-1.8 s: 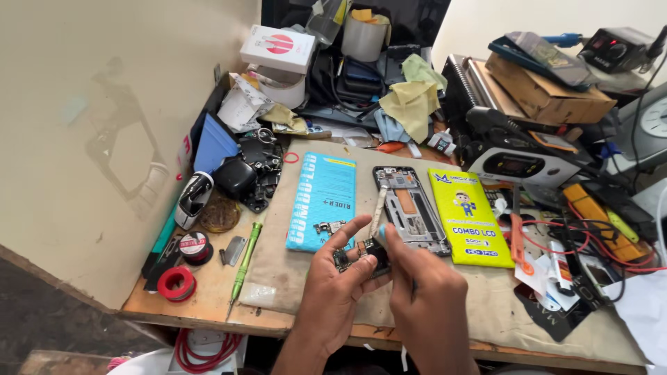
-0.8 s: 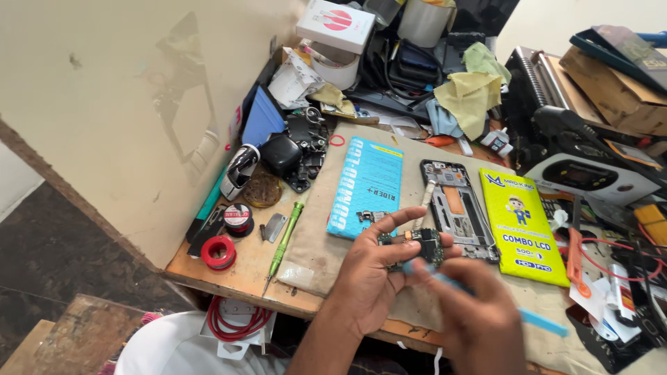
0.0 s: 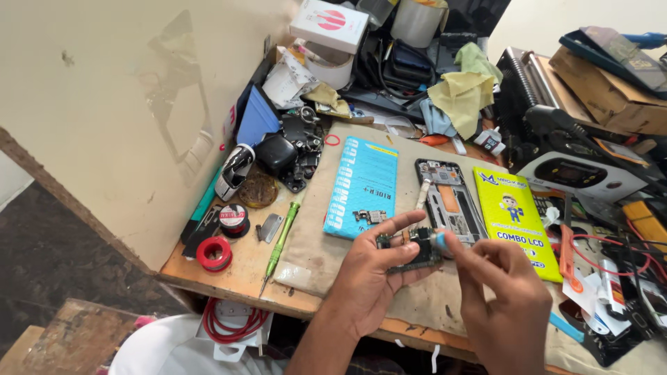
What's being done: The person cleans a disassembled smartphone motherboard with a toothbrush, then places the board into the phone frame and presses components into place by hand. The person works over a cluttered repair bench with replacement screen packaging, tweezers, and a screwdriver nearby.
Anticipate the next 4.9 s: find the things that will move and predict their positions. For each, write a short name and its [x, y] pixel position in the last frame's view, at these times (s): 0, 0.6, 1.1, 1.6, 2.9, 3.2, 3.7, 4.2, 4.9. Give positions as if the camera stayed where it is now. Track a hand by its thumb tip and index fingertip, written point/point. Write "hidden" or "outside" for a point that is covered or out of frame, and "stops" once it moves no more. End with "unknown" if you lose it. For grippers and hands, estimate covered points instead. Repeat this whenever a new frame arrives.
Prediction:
smartphone motherboard: [412, 248] [411, 239] [397, 241] [398, 243] [383, 244] [384, 248] [394, 247] [398, 249] [411, 266]
blue toothbrush: [500, 283] [431, 242] [420, 227] [420, 235] [435, 290] [439, 294] [414, 254] [446, 298] [453, 265]
left hand: [415, 243]/[424, 212] [423, 243]/[434, 215] [422, 244]/[434, 224] [419, 249]/[428, 223] [404, 245]/[407, 210] [407, 250]/[411, 212] [403, 249]/[405, 205] [409, 258]/[411, 204] [421, 271]/[419, 217]
right hand: [452, 267]/[442, 235] [444, 274]/[434, 235] [434, 270]/[427, 227] [429, 276]/[423, 234] [418, 270]/[414, 224] [419, 279]/[415, 232] [422, 283]/[416, 234] [426, 269]/[422, 226] [438, 273]/[435, 235]

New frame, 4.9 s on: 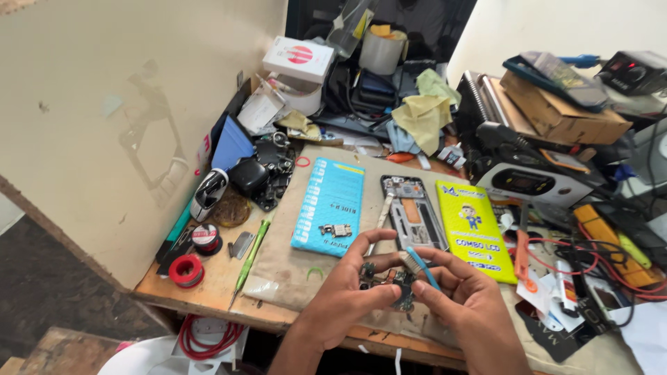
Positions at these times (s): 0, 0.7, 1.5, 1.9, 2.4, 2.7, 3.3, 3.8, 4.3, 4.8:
smartphone motherboard: [390, 283] [391, 265] [394, 270] [396, 267] [393, 267] [397, 276] [401, 263] [399, 269] [410, 278] [401, 283]
blue toothbrush: [430, 279] [425, 302] [435, 281] [434, 305] [431, 310] [437, 316] [441, 334] [477, 340] [468, 310] [451, 317]
left hand: [397, 287]/[394, 236] [383, 264]/[390, 245] [393, 264]/[398, 244] [395, 265]/[404, 252] [388, 265]/[401, 253] [397, 271]/[409, 262] [387, 261]/[407, 255] [396, 266]/[405, 252] [406, 285]/[410, 265] [404, 288]/[408, 269]
right hand: [416, 288]/[413, 252] [421, 269]/[433, 243] [434, 296]/[435, 258] [419, 291]/[413, 256] [418, 297]/[409, 262] [421, 301]/[413, 264] [426, 319]/[409, 283] [453, 318]/[445, 289] [441, 288]/[432, 256] [429, 298]/[419, 259]

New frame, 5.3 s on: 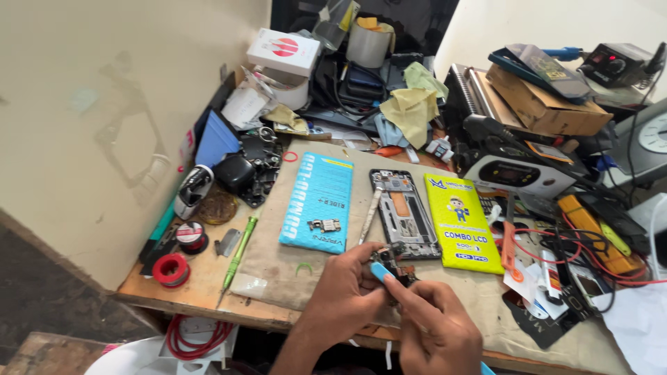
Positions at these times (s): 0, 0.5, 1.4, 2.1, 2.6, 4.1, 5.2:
smartphone motherboard: [393, 271] [395, 269] [389, 264] [362, 251] [352, 256] [367, 262] [369, 262]
blue toothbrush: [425, 316] [399, 290] [463, 308] [409, 298] [409, 276] [384, 273] [387, 293]
left hand: [394, 284]/[399, 254] [395, 298]/[396, 245] [388, 289]/[389, 240] [323, 227]/[363, 206] [313, 232]/[356, 218] [348, 235]/[382, 233] [342, 232]/[373, 234]
right hand: [407, 310]/[391, 274] [424, 317]/[401, 275] [422, 307]/[431, 271] [384, 294]/[391, 266] [406, 292]/[402, 257] [416, 305]/[390, 261] [420, 325]/[382, 276]

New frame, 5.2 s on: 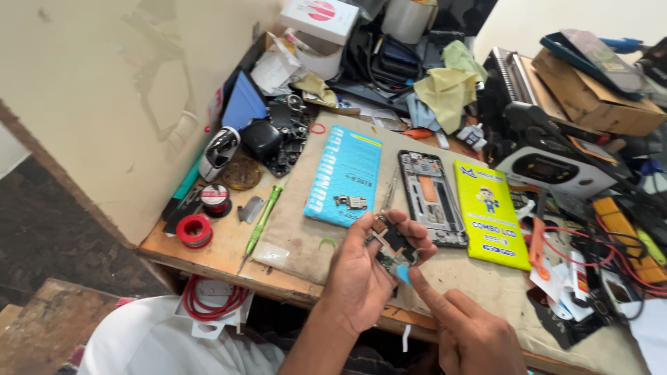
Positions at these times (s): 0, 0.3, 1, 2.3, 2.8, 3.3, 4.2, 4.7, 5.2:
smartphone motherboard: [392, 245] [393, 247] [392, 253] [388, 251] [393, 245] [380, 242] [370, 243] [371, 246] [370, 249]
blue toothbrush: [406, 277] [407, 283] [428, 273] [405, 278] [367, 247] [503, 264] [509, 285] stops
small black phone component: hidden hidden hidden hidden hidden [391, 290] [450, 281] stops
left hand: [366, 211]/[399, 217] [365, 211]/[397, 219] [364, 213]/[397, 223] [367, 212]/[414, 220] [358, 209]/[410, 222] [344, 206]/[392, 209] [334, 211]/[376, 209] [335, 212]/[377, 212] [333, 214]/[378, 216]
right hand: [437, 312]/[404, 260] [440, 322]/[403, 268] [467, 320]/[439, 272] [431, 323]/[415, 272] [386, 283]/[377, 238] [479, 259]/[473, 229] [450, 293]/[451, 273] [455, 293]/[449, 268] [445, 293]/[444, 272]

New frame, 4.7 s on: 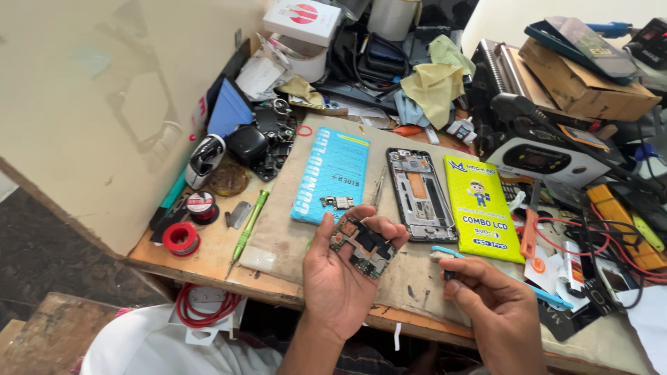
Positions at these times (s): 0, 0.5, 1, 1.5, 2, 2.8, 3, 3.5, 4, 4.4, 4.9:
smartphone motherboard: [362, 246] [360, 249] [361, 253] [394, 270] [396, 274] [408, 282] [406, 283] [399, 276] [397, 278] [401, 280] [384, 264]
small black phone component: [450, 276] [445, 278] [445, 277] [444, 279] [442, 280] [445, 277] [446, 280] [445, 280] [448, 286] [445, 281] [439, 283]
left hand: [324, 213]/[366, 211] [322, 215]/[367, 215] [326, 217]/[371, 219] [440, 289]/[430, 268] [432, 286]/[428, 272] [441, 288]/[441, 269] [436, 290]/[438, 271] [432, 274]/[434, 269] [433, 279]/[435, 278] [435, 280]/[438, 274] [421, 264]/[422, 253]
right hand: [452, 289]/[445, 264] [442, 289]/[440, 269] [439, 294]/[438, 266] [438, 294]/[445, 265] [448, 288]/[445, 268] [452, 283]/[450, 260] [451, 284]/[450, 260] [462, 285]/[458, 261] [469, 291]/[464, 269] [452, 298]/[444, 283] [445, 289]/[445, 279]

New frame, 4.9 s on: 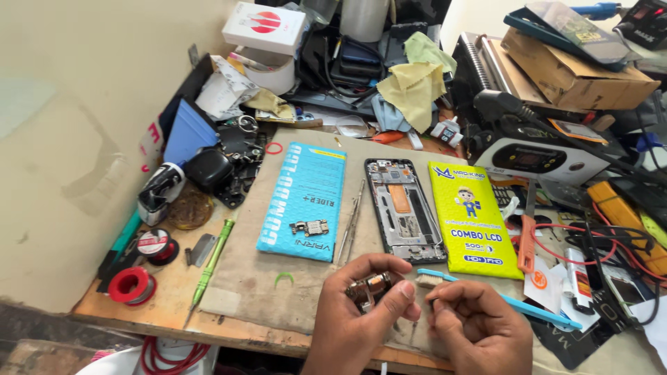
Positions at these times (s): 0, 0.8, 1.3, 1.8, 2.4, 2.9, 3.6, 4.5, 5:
smartphone motherboard: [369, 289] [350, 279] [351, 281] [366, 286] [397, 183] [406, 161] [398, 169] [398, 168] [393, 165]
small black phone component: [431, 303] [424, 282] [395, 289] [395, 289] [395, 289] hidden hidden hidden hidden
left hand: [409, 287]/[410, 273] [301, 237]/[361, 228] [306, 260]/[361, 229] [338, 269]/[361, 237] [370, 140]/[369, 123] [375, 169]/[380, 149] [375, 175]/[386, 164] [377, 179]/[388, 170] [375, 165]/[380, 153]
right hand: [442, 306]/[441, 294] [435, 303]/[436, 278] [429, 302]/[428, 284] [374, 327]/[388, 284] [425, 180]/[413, 168] [430, 152]/[422, 146] [427, 169]/[418, 159] [423, 174]/[412, 164] [417, 162]/[408, 152]

